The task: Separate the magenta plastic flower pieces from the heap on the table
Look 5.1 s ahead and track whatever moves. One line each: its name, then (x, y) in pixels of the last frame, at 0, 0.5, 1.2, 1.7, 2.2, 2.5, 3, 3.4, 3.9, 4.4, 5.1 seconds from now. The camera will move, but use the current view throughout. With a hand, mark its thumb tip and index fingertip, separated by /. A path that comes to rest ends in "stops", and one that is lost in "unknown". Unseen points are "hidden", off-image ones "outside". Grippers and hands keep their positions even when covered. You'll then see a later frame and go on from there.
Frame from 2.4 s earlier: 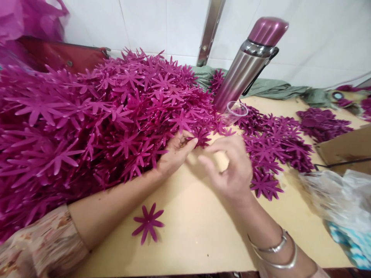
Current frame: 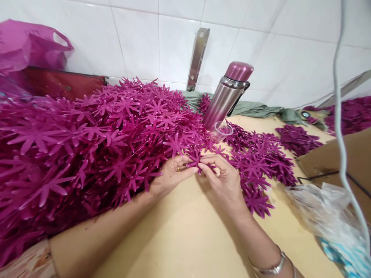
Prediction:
left hand: (202, 168)/(200, 161) (198, 163)/(195, 164) (195, 161)/(196, 163) (197, 164)/(196, 168) (198, 164)/(195, 163) (200, 164)/(196, 164) (200, 165)/(199, 164) (200, 166)/(197, 164) (198, 164)/(196, 160) (195, 164)/(197, 165) (202, 171)/(199, 167)
right hand: (201, 163)/(200, 165) (204, 161)/(202, 168) (204, 161)/(201, 160) (200, 163)/(202, 167) (197, 166)/(195, 168) (198, 167)/(200, 172) (200, 163)/(201, 171) (196, 166)/(200, 164) (214, 155)/(213, 155) (213, 155)/(216, 153) (200, 161)/(204, 169)

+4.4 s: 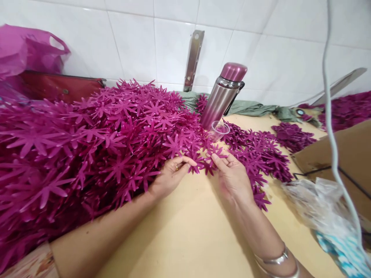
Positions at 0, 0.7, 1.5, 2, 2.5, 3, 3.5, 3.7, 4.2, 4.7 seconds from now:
left hand: (193, 163)/(195, 164) (200, 170)/(197, 166) (196, 164)/(193, 164) unknown
right hand: (210, 154)/(213, 151) (198, 160)/(202, 168) (211, 155)/(212, 165) (199, 129)/(195, 118) (197, 163)/(197, 163) (198, 162)/(198, 165) (199, 161)/(200, 164) (210, 154)/(214, 157) (215, 151)/(218, 151) (200, 160)/(205, 165)

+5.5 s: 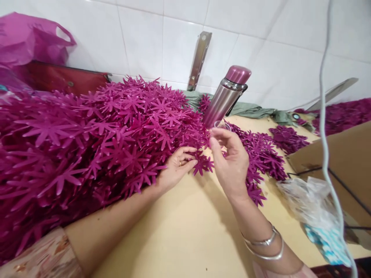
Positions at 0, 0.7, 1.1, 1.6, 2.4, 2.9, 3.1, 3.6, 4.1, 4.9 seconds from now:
small stack of magenta plastic flowers: (202, 164) (199, 160) (199, 161) (199, 159) (199, 160) (201, 160) (204, 164) (197, 157) stops
right hand: (209, 140)/(209, 130) (204, 161)/(203, 166) (202, 162)/(202, 165) (217, 153)/(219, 155) (205, 160)/(203, 162) (225, 153)/(227, 150) (215, 155)/(220, 138) (203, 160)/(204, 158) (203, 161)/(202, 162) (220, 153)/(220, 156)

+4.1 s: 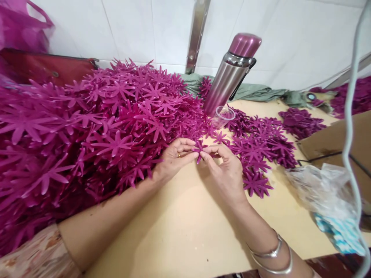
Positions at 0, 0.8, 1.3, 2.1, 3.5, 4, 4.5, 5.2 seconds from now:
left hand: (200, 156)/(194, 145) (196, 151)/(192, 144) (195, 150)/(190, 143) (196, 152)/(191, 148) (198, 150)/(193, 145) stops
right hand: (203, 152)/(203, 153) (223, 142)/(223, 146) (207, 149)/(213, 151) (209, 147)/(209, 151) (200, 151)/(202, 151) (201, 151)/(201, 158) (203, 148)/(204, 154) (202, 149)/(204, 156)

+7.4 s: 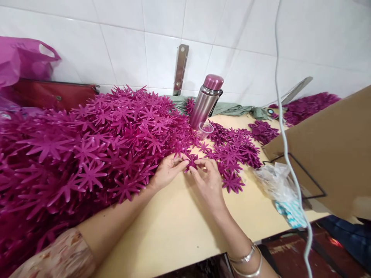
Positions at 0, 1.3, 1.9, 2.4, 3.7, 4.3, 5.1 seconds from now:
small stack of magenta plastic flowers: (192, 161) (184, 151) (186, 152) stops
left hand: (191, 161)/(188, 162) (181, 147)/(178, 151) (185, 149)/(182, 151) (184, 149)/(181, 153) (186, 152)/(181, 150) (189, 153)/(182, 151) (185, 152)/(180, 151)
right hand: (194, 166)/(195, 164) (187, 150)/(188, 150) (189, 151)/(188, 156) (197, 146)/(196, 152) (188, 153)/(189, 151) (190, 153)/(191, 154) (203, 146)/(200, 146)

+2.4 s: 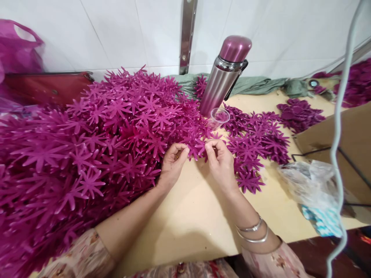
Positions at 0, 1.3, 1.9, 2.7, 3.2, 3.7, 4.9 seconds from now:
right hand: (206, 144)/(206, 150) (196, 151)/(197, 149) (198, 150)/(198, 151) (215, 142)/(211, 142) (197, 150)/(197, 153) (207, 143)/(208, 147) (210, 142)/(213, 141)

